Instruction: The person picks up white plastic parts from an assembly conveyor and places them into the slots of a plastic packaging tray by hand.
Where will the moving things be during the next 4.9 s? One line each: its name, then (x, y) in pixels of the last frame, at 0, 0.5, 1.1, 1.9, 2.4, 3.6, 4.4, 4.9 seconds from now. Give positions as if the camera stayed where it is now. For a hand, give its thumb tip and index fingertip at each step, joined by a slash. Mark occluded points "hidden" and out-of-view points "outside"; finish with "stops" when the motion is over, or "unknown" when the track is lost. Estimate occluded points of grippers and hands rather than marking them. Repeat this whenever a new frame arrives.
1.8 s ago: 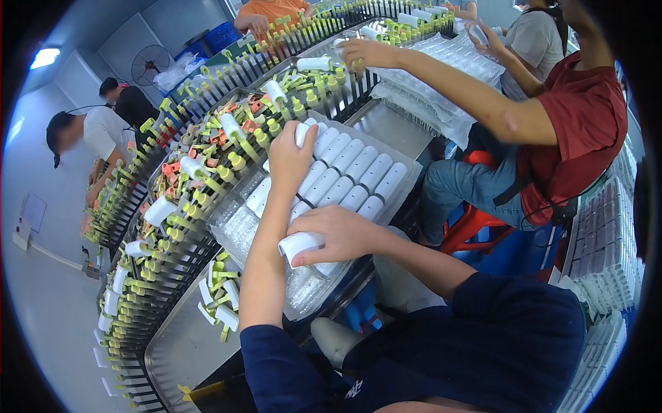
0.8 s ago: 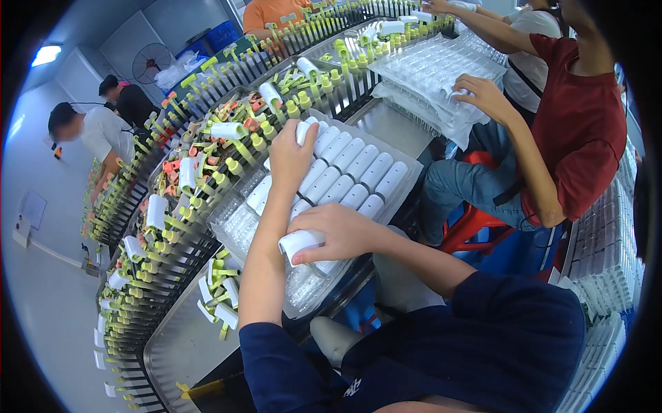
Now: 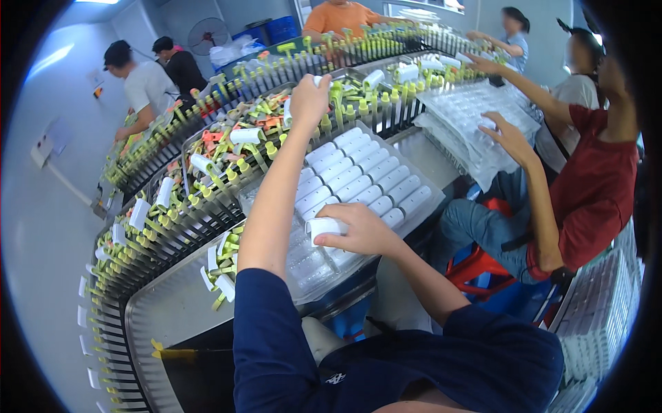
white plastic shell: (319, 83) (288, 96) (235, 136) (202, 166) (202, 166) hidden hidden hidden
white plastic shell: (304, 177) (304, 177) (304, 177) (304, 177) (306, 174) (378, 143) (365, 139) (367, 140)
left hand: (329, 76)/(317, 87) (299, 94)/(282, 101) (248, 141)/(233, 129) (304, 177)/(298, 172) (301, 171)/(297, 169) (384, 149)/(373, 134) (376, 142)/(361, 133) (378, 145)/(366, 137)

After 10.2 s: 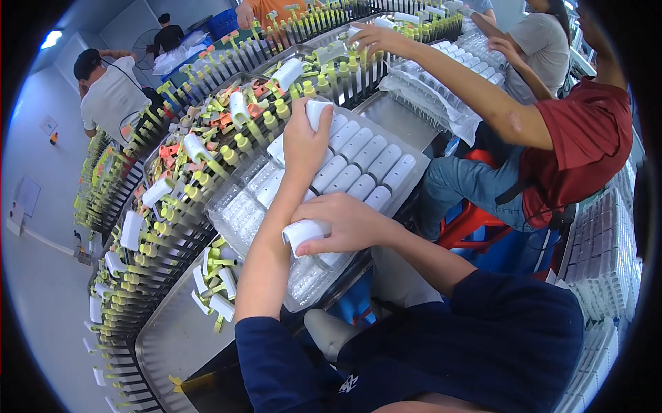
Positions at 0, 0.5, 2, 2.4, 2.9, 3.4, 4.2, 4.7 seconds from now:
white plastic shell: (305, 235) (305, 234) (306, 236) (316, 217) (222, 114) (182, 165) (188, 150) (188, 150)
white plastic shell: (317, 114) (280, 93) (156, 194) (133, 244) hidden hidden hidden hidden
left hand: (331, 108)/(313, 104) (290, 88)/(268, 85) (167, 186)/(148, 183) (272, 186)/(263, 174) (289, 156)/(279, 165) (301, 158)/(287, 153) (274, 156)/(266, 173) (277, 153)/(270, 169)
right hand: (302, 255)/(296, 228) (301, 254)/(298, 226) (296, 255)/(297, 228) (302, 237)/(298, 203) (219, 123)/(218, 96) (187, 171)/(180, 145) (309, 257)/(300, 239) (440, 262)/(378, 146)

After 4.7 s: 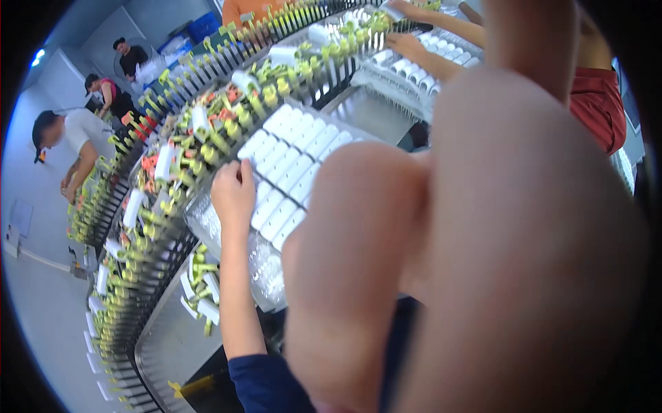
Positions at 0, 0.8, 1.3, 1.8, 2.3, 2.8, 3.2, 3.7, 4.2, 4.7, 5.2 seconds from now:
white plastic shell: hidden hidden hidden (237, 183) (231, 163) (238, 165) (238, 164) (242, 167) stops
white plastic shell: (277, 219) (277, 219) (277, 219) (277, 219) (276, 229) (276, 225) (285, 199) (380, 272) (529, 376) (547, 334) (561, 278)
left hand: (246, 161)/(242, 177) (245, 166)/(242, 182) (255, 176)/(246, 186) (230, 168)/(229, 170) (242, 153)/(237, 156) (250, 156)/(241, 161) (246, 154)/(240, 157) (250, 162)/(238, 161) stops
right hand: (362, 281)/(292, 164) (302, 294)/(203, 176) (269, 250)/(248, 227) (275, 237)/(276, 222) (275, 238)/(275, 223) (272, 236)/(278, 217) (282, 194)/(277, 193) (582, 291)/(577, 334) (585, 311)/(581, 329) (597, 299)/(585, 315) (562, 285)/(551, 322)

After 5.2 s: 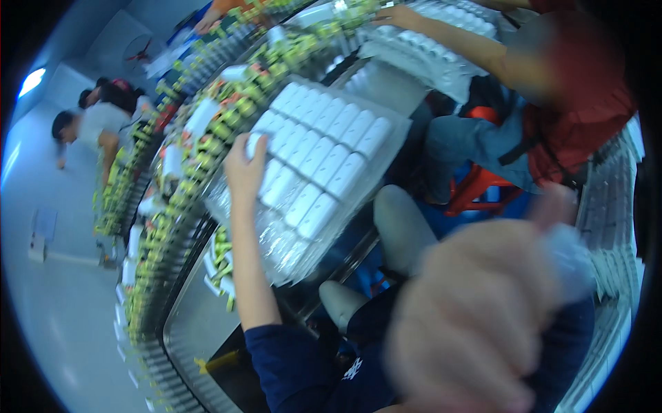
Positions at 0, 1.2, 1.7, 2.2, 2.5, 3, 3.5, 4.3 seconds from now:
white plastic shell: (567, 263) (316, 308) hidden hidden hidden (248, 345) (448, 291) (432, 293)
right hand: (568, 272)/(551, 318) (366, 391)/outside (168, 293)/outside (156, 306)/outside (184, 297)/(209, 406) (219, 321)/(251, 363) (466, 307)/(443, 302) (450, 308)/(429, 306)

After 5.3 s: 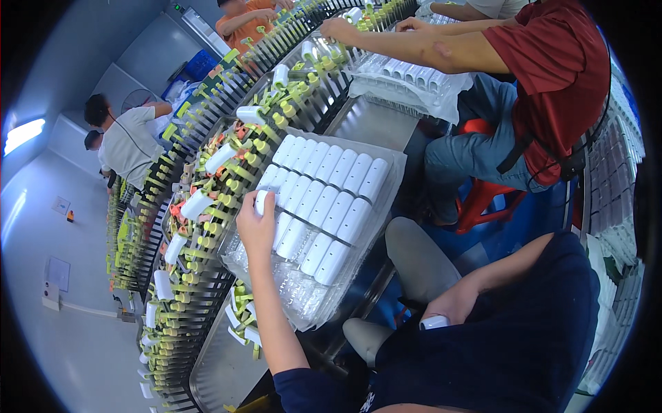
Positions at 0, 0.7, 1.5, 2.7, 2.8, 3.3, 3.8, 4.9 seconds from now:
white plastic shell: (263, 201) (268, 172) (287, 155) (282, 155) (279, 157) (278, 158) (275, 158) (283, 152)
white plastic shell: (434, 323) (329, 223) (315, 246) (508, 368) (505, 364) (319, 298) (300, 292) (287, 277)
left hand: (270, 195)/(262, 195) (276, 166)/(264, 166) (296, 147)/(285, 149) (291, 147)/(281, 149) (288, 149)/(278, 151) (286, 150)/(276, 151) (283, 150)/(273, 150) (288, 145)/(280, 148)
right hand: (453, 345)/(434, 345) (323, 261)/(323, 224) (315, 262)/(307, 241) (490, 372)/(416, 403) (480, 352)/(386, 387) (366, 328)/(256, 359) (328, 335)/(330, 385) (286, 299)/(283, 271)

